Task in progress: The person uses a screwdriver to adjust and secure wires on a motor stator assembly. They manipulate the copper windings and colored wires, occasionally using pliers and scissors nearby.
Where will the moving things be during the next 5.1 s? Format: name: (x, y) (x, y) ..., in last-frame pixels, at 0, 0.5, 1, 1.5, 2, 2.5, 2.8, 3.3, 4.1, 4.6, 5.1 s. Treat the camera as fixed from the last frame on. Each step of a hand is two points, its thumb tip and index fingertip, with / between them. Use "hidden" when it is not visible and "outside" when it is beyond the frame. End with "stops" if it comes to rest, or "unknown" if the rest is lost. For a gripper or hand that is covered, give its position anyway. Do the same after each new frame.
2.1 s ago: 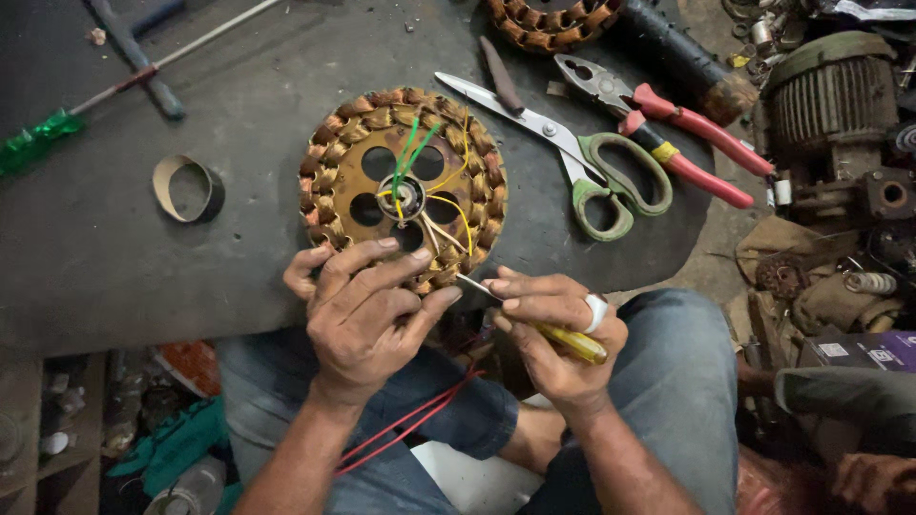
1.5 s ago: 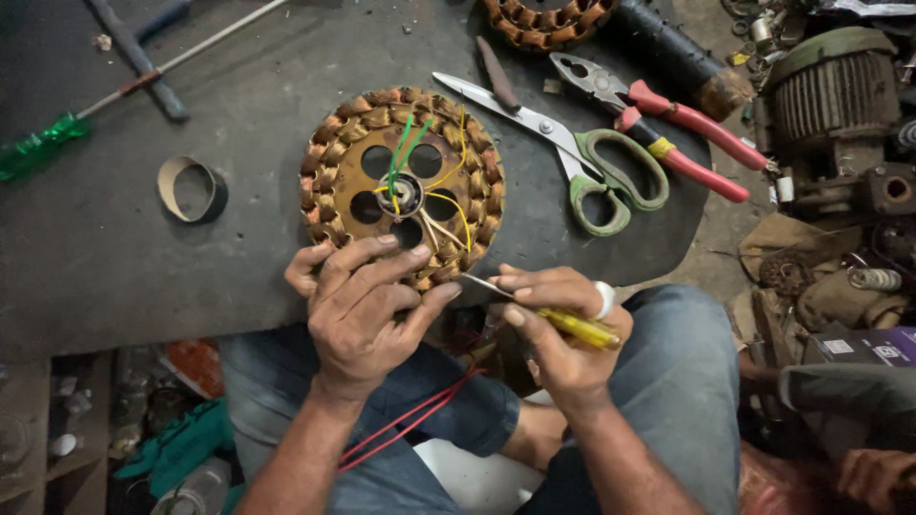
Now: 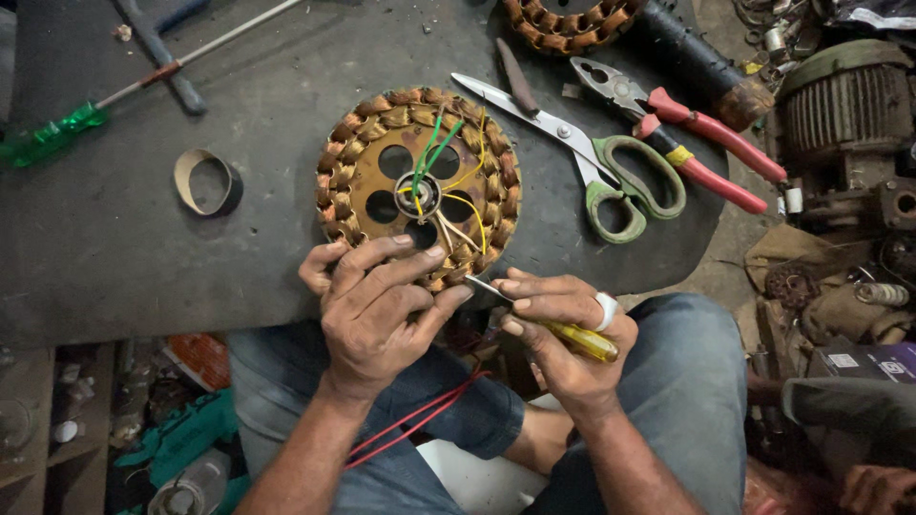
yellow-handled screwdriver: (547, 320) (544, 323) (570, 290) (553, 253) (550, 254) (540, 250) (548, 254) (570, 293) (525, 352) stops
right hand: (507, 320)/(518, 307) (509, 315)/(516, 306) (549, 286)/(600, 251) (533, 249)/(610, 211) (532, 249)/(601, 218) (513, 248)/(584, 195) (532, 248)/(603, 216) (539, 293)/(577, 259) (482, 343)/(499, 331) (485, 341)/(503, 328) (489, 338)/(505, 327)

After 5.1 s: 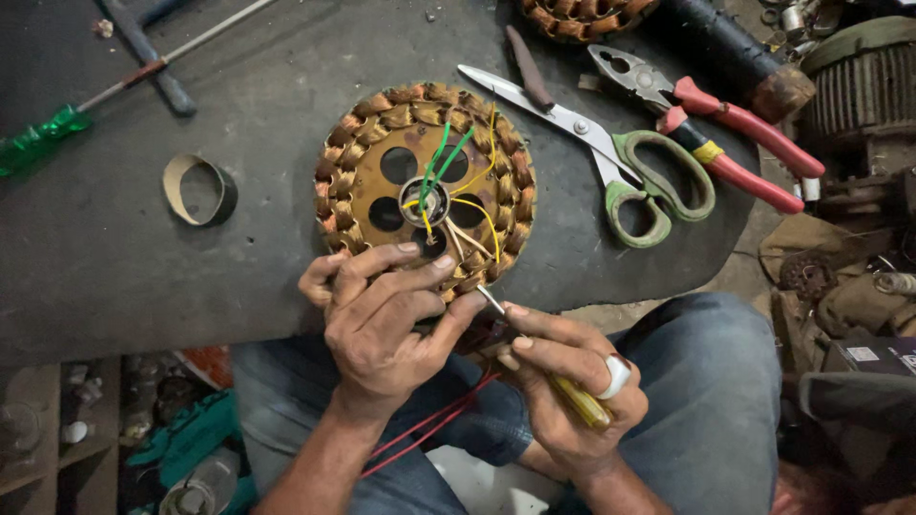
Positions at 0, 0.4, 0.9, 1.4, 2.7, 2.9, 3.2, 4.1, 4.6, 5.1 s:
yellow-handled screwdriver: (545, 365) (546, 365) (542, 365) (536, 365) (574, 260) (574, 255) (568, 252) (561, 247) (571, 233) (568, 261)
right hand: (503, 355)/(521, 345) (506, 352)/(522, 343) (506, 353)/(517, 344) (492, 357)/(511, 348) (555, 255)/(652, 199) (551, 253)/(636, 202) (545, 251)/(626, 194) (538, 246)/(612, 190) (554, 229)/(617, 175) (549, 259)/(633, 210)

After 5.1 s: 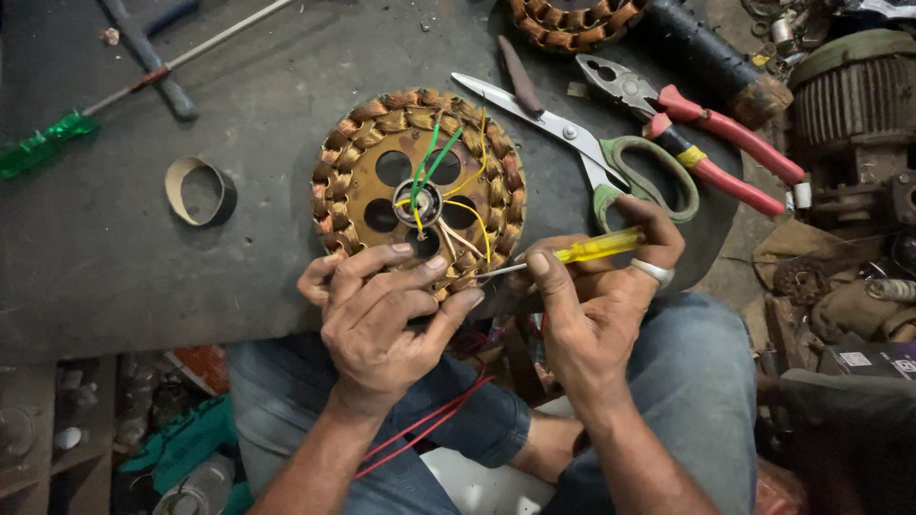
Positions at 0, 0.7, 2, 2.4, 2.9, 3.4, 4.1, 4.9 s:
yellow-handled screwdriver: (560, 256) (555, 247) (553, 247) (547, 237) (570, 268) (573, 281) (554, 262) (548, 255)
right hand: (541, 255)/(620, 207) (532, 247)/(609, 193) (528, 246)/(609, 189) (521, 238)/(596, 169) (551, 267)/(661, 201) (554, 280)/(586, 260) (535, 263)/(569, 240) (526, 258)/(560, 232)

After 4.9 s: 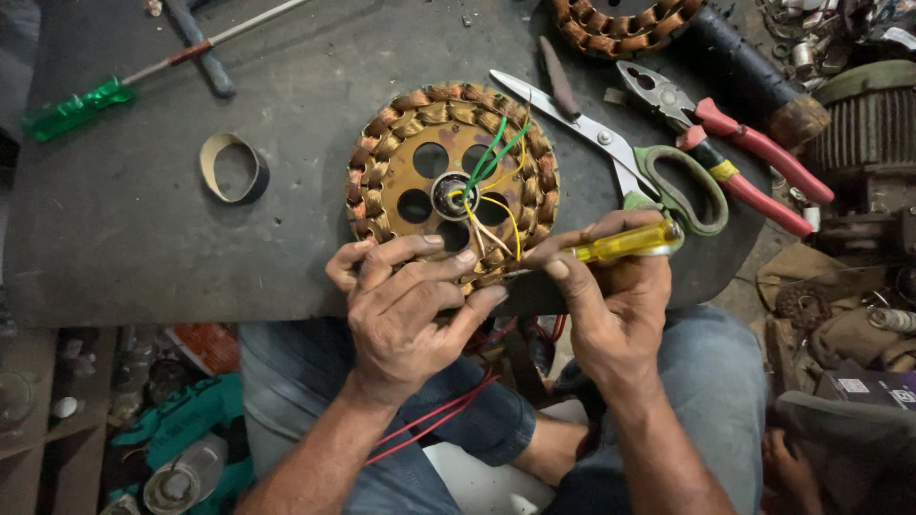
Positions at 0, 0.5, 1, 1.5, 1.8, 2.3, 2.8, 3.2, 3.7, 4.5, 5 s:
yellow-handled screwdriver: (580, 256) (603, 270) (590, 279) (589, 275) (586, 274) (589, 278) (599, 282) (584, 327) stops
left hand: (498, 297)/(460, 311) (498, 295)/(457, 312) (498, 295)/(462, 310) (499, 296)/(461, 312) (499, 298)/(462, 312) (500, 297)/(462, 312) (499, 297)/(462, 312) (500, 297)/(465, 312) (501, 298)/(466, 313) (500, 299)/(466, 312) (503, 297)/(497, 286)
right hand: (558, 258)/(594, 234) (584, 270)/(615, 250) (569, 279)/(589, 265) (568, 274)/(585, 261) (561, 272)/(580, 259) (570, 276)/(587, 263) (582, 279)/(598, 267) (557, 327)/(570, 316) stops

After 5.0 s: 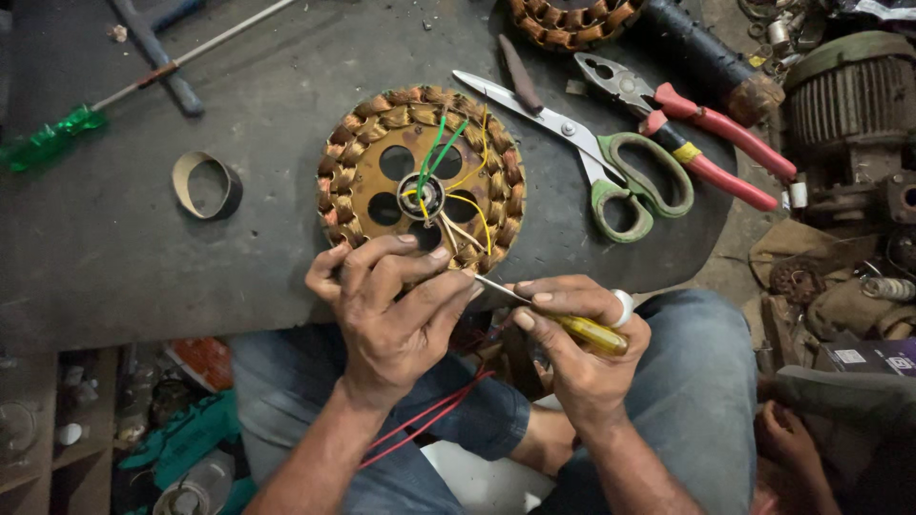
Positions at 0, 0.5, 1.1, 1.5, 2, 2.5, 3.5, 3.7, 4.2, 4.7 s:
yellow-handled screwdriver: (554, 315) (536, 317) (579, 269) (552, 250) (546, 241) (546, 240) (548, 236) (546, 236) (546, 235) (526, 217)
left hand: (477, 291)/(468, 280) (473, 292)/(467, 286) (476, 291)/(436, 288) (475, 292)/(432, 285) (473, 291)/(431, 285) stops
right hand: (529, 318)/(540, 307) (514, 315)/(519, 309) (563, 266)/(654, 217) (533, 253)/(612, 202) (520, 243)/(589, 175) (521, 239)/(591, 175) (521, 239)/(590, 181) (516, 236)/(584, 175) (523, 233)/(592, 165) (501, 226)/(556, 120)

